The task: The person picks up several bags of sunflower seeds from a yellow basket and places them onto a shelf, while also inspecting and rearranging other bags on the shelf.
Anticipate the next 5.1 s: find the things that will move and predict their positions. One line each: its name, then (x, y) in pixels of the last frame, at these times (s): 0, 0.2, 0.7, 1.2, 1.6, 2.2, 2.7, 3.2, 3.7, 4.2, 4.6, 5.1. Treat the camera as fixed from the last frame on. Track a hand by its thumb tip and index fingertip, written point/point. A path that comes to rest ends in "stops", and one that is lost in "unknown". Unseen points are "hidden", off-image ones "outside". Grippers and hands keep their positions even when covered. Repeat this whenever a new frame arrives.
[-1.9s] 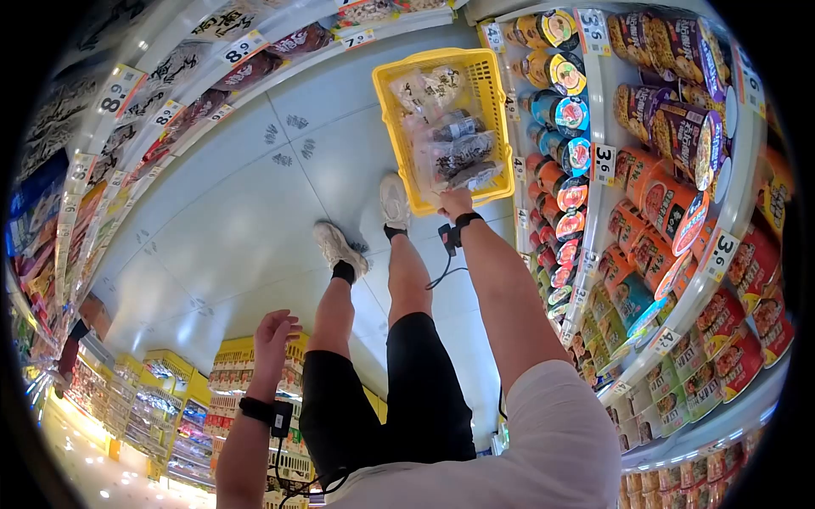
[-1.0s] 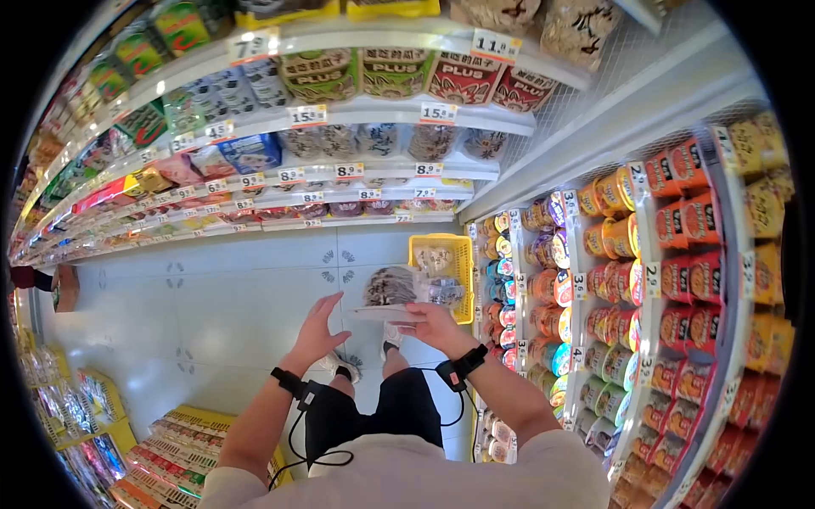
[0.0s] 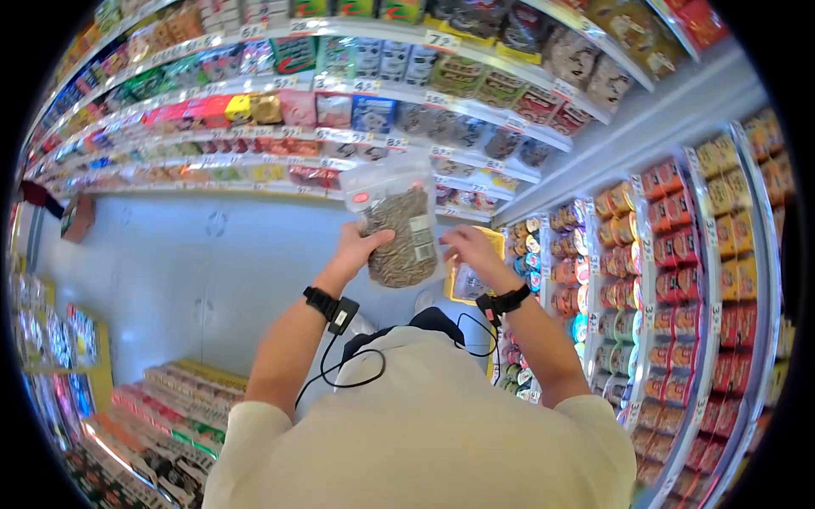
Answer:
clear bag of sunflower seeds: (397, 229) (386, 227) (382, 217) (444, 169) (507, 160) (469, 168) (384, 205) (387, 246) (379, 249) (380, 244) (402, 216) (455, 179)
left hand: (391, 234)/(388, 230) (380, 235)/(377, 231) (379, 216)/(375, 218) (476, 172)/(462, 171) (490, 153)/(474, 148) (503, 148)/(497, 149) (409, 192)/(400, 194) (400, 233)/(392, 234) (396, 235)/(383, 237) (398, 231)/(386, 233) (425, 198)/(414, 199) (475, 175)/(468, 173)
right hand: (447, 233)/(444, 241) (458, 238)/(456, 242) (487, 235)/(483, 238) (476, 197)/(484, 155) (555, 146)/(508, 142) (501, 162)/(483, 167) (502, 153)/(497, 156) (505, 141)/(500, 151) (500, 132)/(495, 134) (490, 131)/(484, 133) (491, 152)/(489, 157) (488, 187)/(486, 172)

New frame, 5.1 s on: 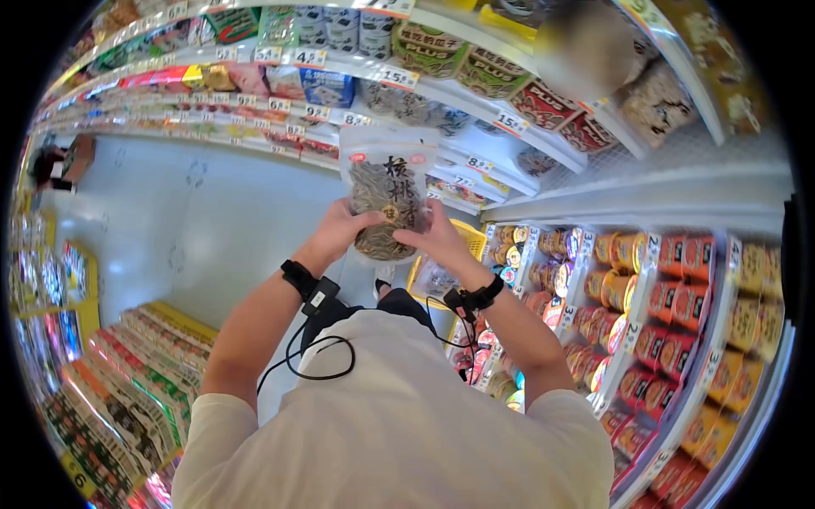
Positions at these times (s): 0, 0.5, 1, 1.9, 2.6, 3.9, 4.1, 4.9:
clear bag of sunflower seeds: (386, 197) (403, 213) (426, 233) (492, 153) (489, 144) (487, 134) stops
left hand: (381, 217)/(383, 204) (405, 250)/(400, 230) (423, 253)/(419, 247) (279, 254)/(281, 256) (296, 260)/(299, 262) (309, 272)/(310, 275) (307, 279)/(308, 281) (327, 249)/(328, 250)
right hand: (395, 238)/(416, 203) (377, 269)/(440, 217) (437, 256)/(433, 233) (503, 150)/(502, 147) (494, 144)/(497, 142) (526, 144)/(542, 140) (525, 145)/(541, 146) (488, 242)/(487, 245)

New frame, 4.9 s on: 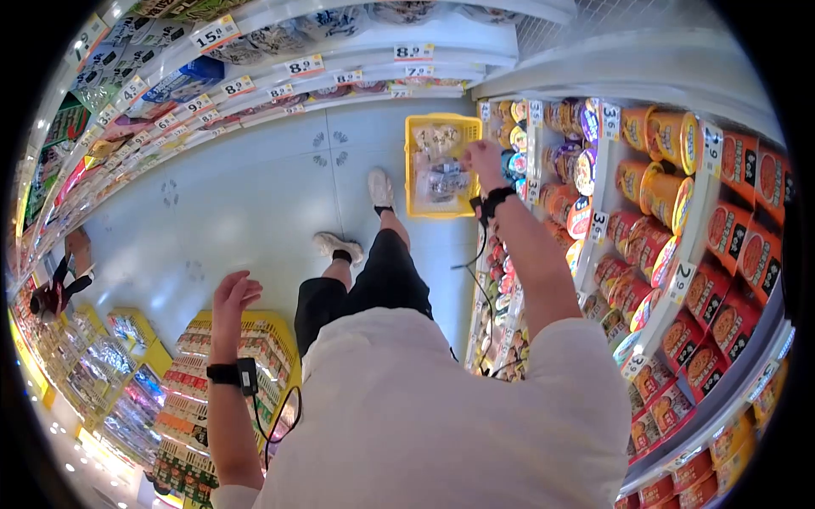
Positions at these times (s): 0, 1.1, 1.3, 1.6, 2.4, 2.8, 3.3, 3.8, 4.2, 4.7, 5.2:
clear bag of sunflower seeds: (442, 186) (450, 179) (452, 180) (444, 190) (335, 260) (350, 228) (427, 165) (497, 46) (504, 23) stops
left hand: (242, 280)/(249, 273) (309, 234)/(311, 231) (309, 231)/(312, 229) (315, 222)/(319, 220) (320, 263)/(325, 228) (333, 249)/(334, 233) (407, 184)/(402, 179) (487, 55)/(469, 43) (491, 29)/(473, 14) (494, 34)/(474, 15) (481, 40)/(459, 14)
right hand: (467, 147)/(468, 150) (428, 169)/(425, 180) (428, 178)/(426, 184) (446, 198)/(445, 206) (390, 281)/(374, 273) (384, 270)/(403, 243) (424, 206)/(458, 175) (491, 73)/(527, 62) (503, 35)/(542, 27) (511, 45)/(542, 37) (468, 184)/(471, 183)

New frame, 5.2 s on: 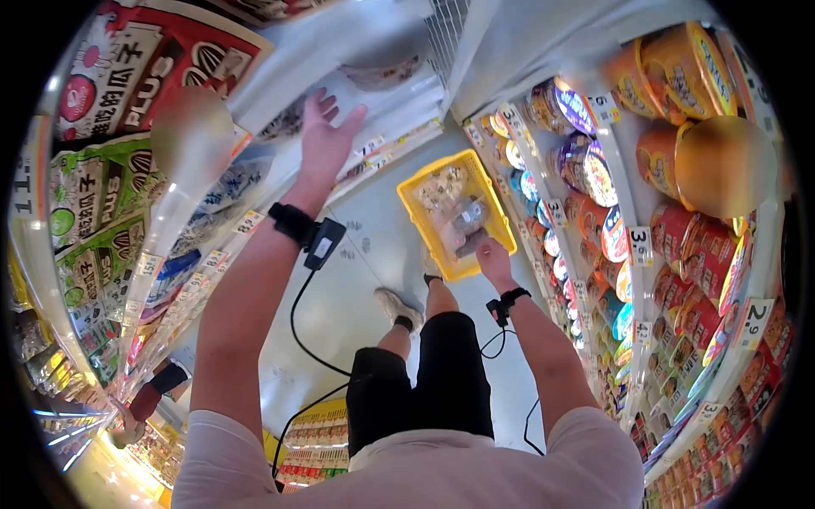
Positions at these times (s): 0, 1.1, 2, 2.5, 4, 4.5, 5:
clear bag of sunflower seeds: (467, 218) (467, 220) (426, 291) (379, 356) (283, 143) stops
left hand: (363, 109)/(325, 92) (372, 311)/(372, 303) (350, 330)/(336, 307) (344, 380)/(354, 356) (292, 176)/(266, 166) (290, 164)/(260, 155) (286, 162)/(260, 159)
right hand: (478, 245)/(482, 241) (441, 239)/(451, 239) (465, 295)/(457, 291) (410, 330)/(405, 327) (298, 164)/(303, 113) (304, 146)/(304, 105) (301, 144)/(299, 105)

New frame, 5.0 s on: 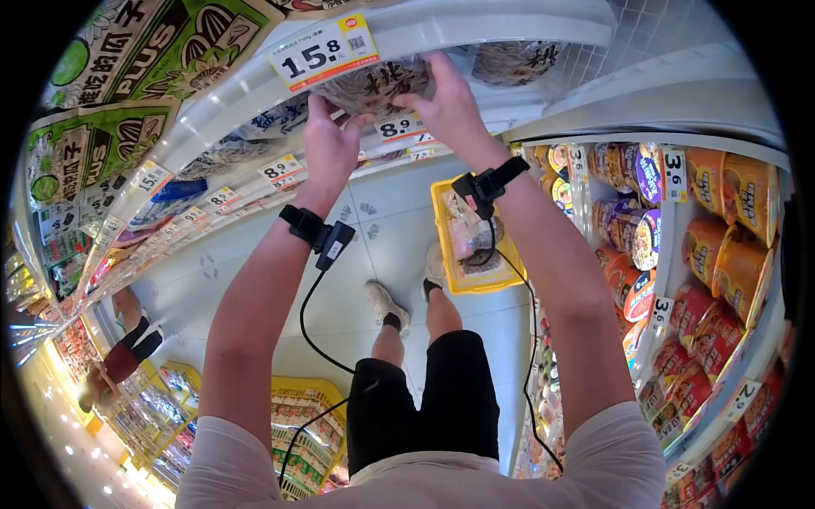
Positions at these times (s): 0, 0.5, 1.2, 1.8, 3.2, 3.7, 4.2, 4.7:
clear bag of sunflower seeds: (479, 261) (479, 261) (479, 261) (479, 261) (481, 257) (483, 265) (417, 282) (436, 306)
left hand: (370, 113)/(339, 98) (366, 115)/(332, 98) (372, 120)/(350, 104) (351, 209)/(346, 197) (368, 314)/(372, 316) (376, 307)/(382, 308) (390, 301)/(395, 301) (407, 309)/(409, 299)
right hand: (401, 99)/(419, 58) (399, 97)/(417, 55) (404, 102)/(423, 66) (501, 233)/(506, 231) (464, 265)/(462, 267) (481, 276)/(482, 281) (409, 329)/(406, 337) (439, 339)/(485, 302)

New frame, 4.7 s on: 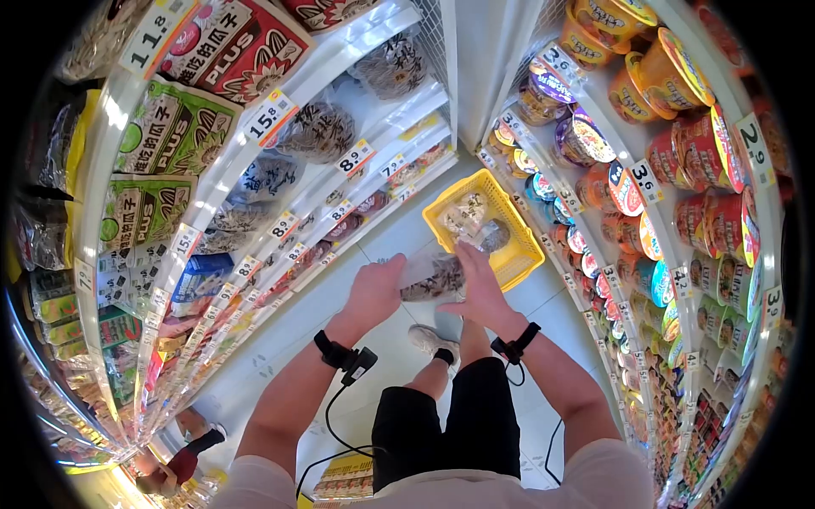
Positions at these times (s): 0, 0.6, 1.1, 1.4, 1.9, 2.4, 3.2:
clear bag of sunflower seeds: (432, 276) (428, 230) (430, 119) (408, 67) (389, 55) (407, 87) (486, 258)
left hand: (399, 279)/(398, 270) (400, 200)/(409, 208) (364, 153)/(387, 163) (364, 241)/(377, 252) (368, 288)/(375, 297) (368, 286)/(375, 294) (405, 288)/(408, 291)
right hand: (445, 303)/(462, 246) (434, 291)/(450, 211) (427, 181)/(451, 109) (406, 124)/(430, 64) (381, 103)/(416, 51) (402, 137)/(432, 83) (497, 296)/(493, 247)

